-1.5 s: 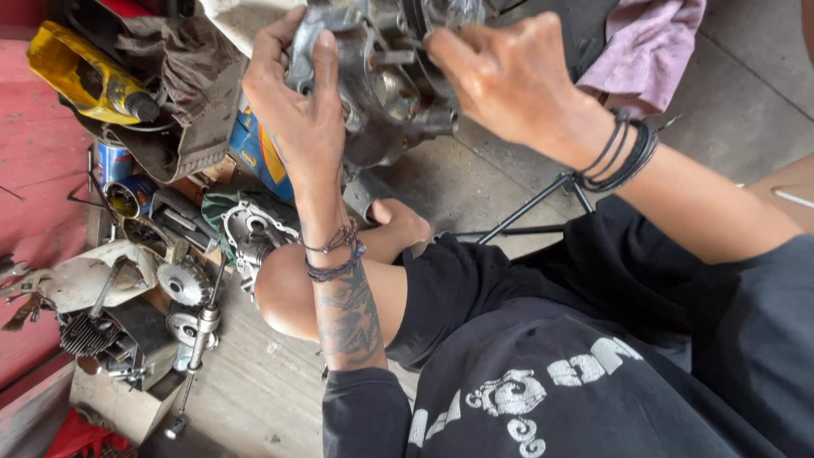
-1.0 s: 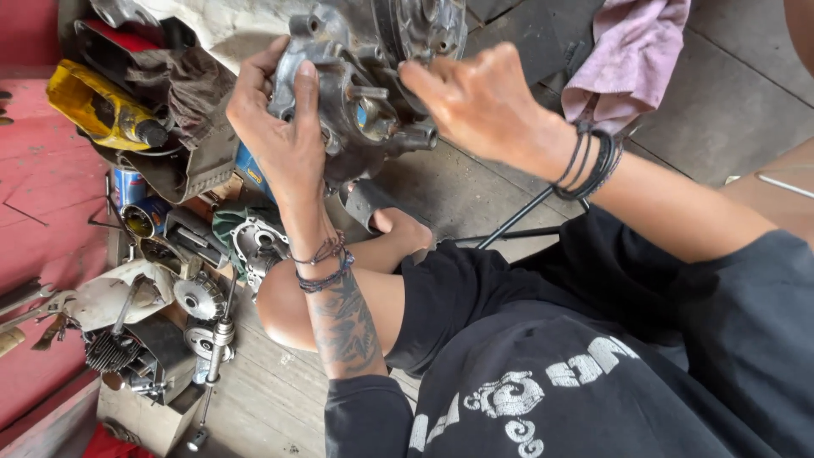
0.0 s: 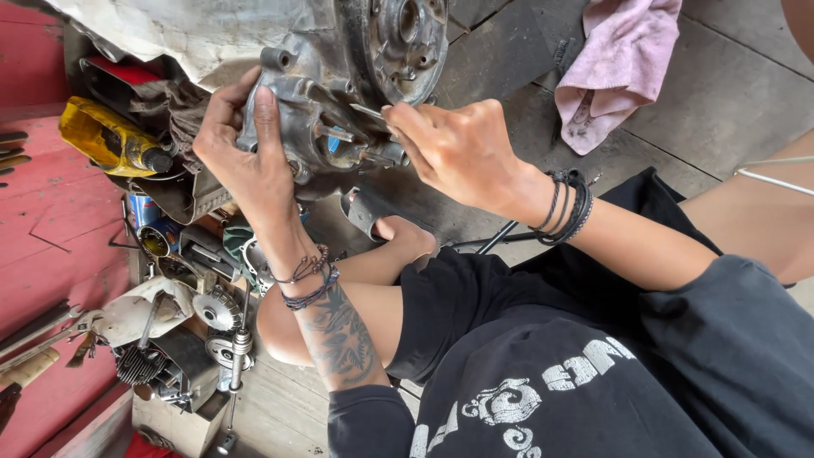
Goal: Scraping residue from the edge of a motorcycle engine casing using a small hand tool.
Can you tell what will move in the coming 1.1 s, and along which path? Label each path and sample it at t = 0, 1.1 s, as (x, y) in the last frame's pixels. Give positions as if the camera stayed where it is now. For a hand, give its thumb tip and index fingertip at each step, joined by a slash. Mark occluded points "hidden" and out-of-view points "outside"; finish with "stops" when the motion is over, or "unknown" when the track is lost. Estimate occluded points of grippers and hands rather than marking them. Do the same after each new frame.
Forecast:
left hand: (264, 87)/(258, 72) (294, 90)/(285, 74)
right hand: (395, 118)/(404, 128) (397, 56)/(396, 85)

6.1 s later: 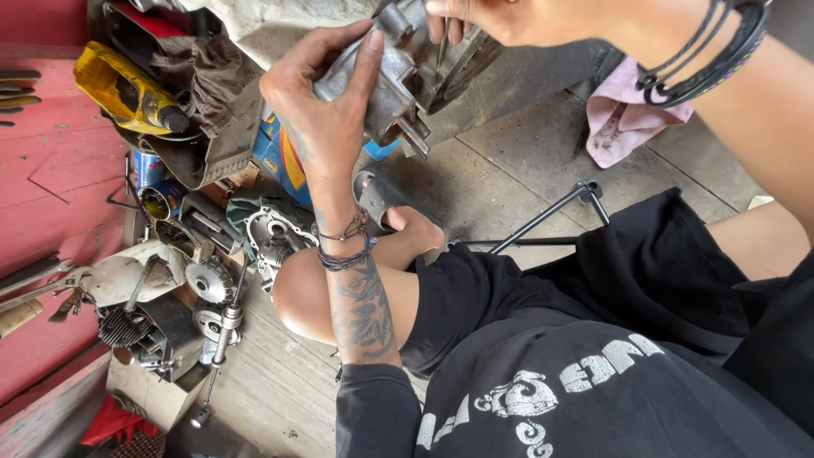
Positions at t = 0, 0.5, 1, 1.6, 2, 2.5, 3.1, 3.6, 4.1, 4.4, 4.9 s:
grey metal engine casing: (413, 61) (411, 54) (422, 43) (423, 33) (421, 42) stops
long steel nail: hidden hidden (507, 70) (487, 65) (487, 96) (488, 88) (487, 86) (488, 75) (486, 92) stops
left hand: (379, 32)/(374, 28) (374, 33)/(372, 24) (373, 42)/(371, 36) (372, 40)/(366, 35) (369, 48)/(359, 43) (371, 50)/(361, 45) (368, 49)/(362, 43) (364, 49)/(358, 48) (365, 45)/(359, 40) stops

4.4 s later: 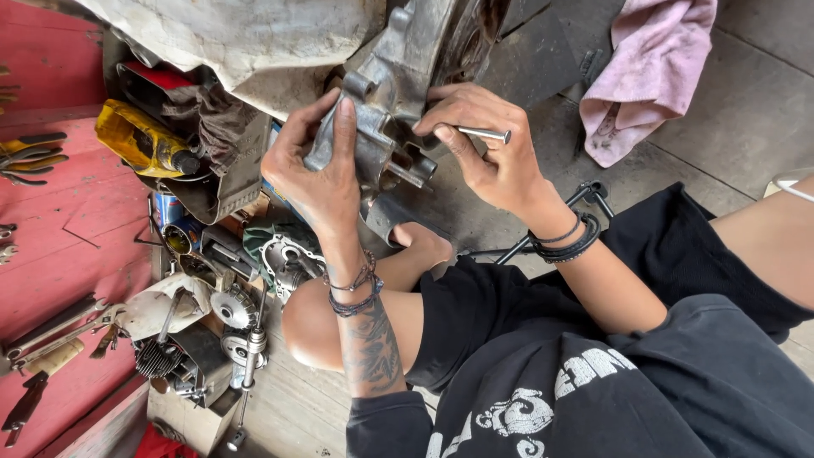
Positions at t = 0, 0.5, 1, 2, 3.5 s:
long steel nail: (463, 130) (462, 128) (453, 147) (438, 159) (447, 91)
right hand: (439, 130)/(419, 132) (438, 127)/(420, 130) (436, 150)/(415, 140) (430, 168)/(404, 150) (420, 90)/(402, 83)

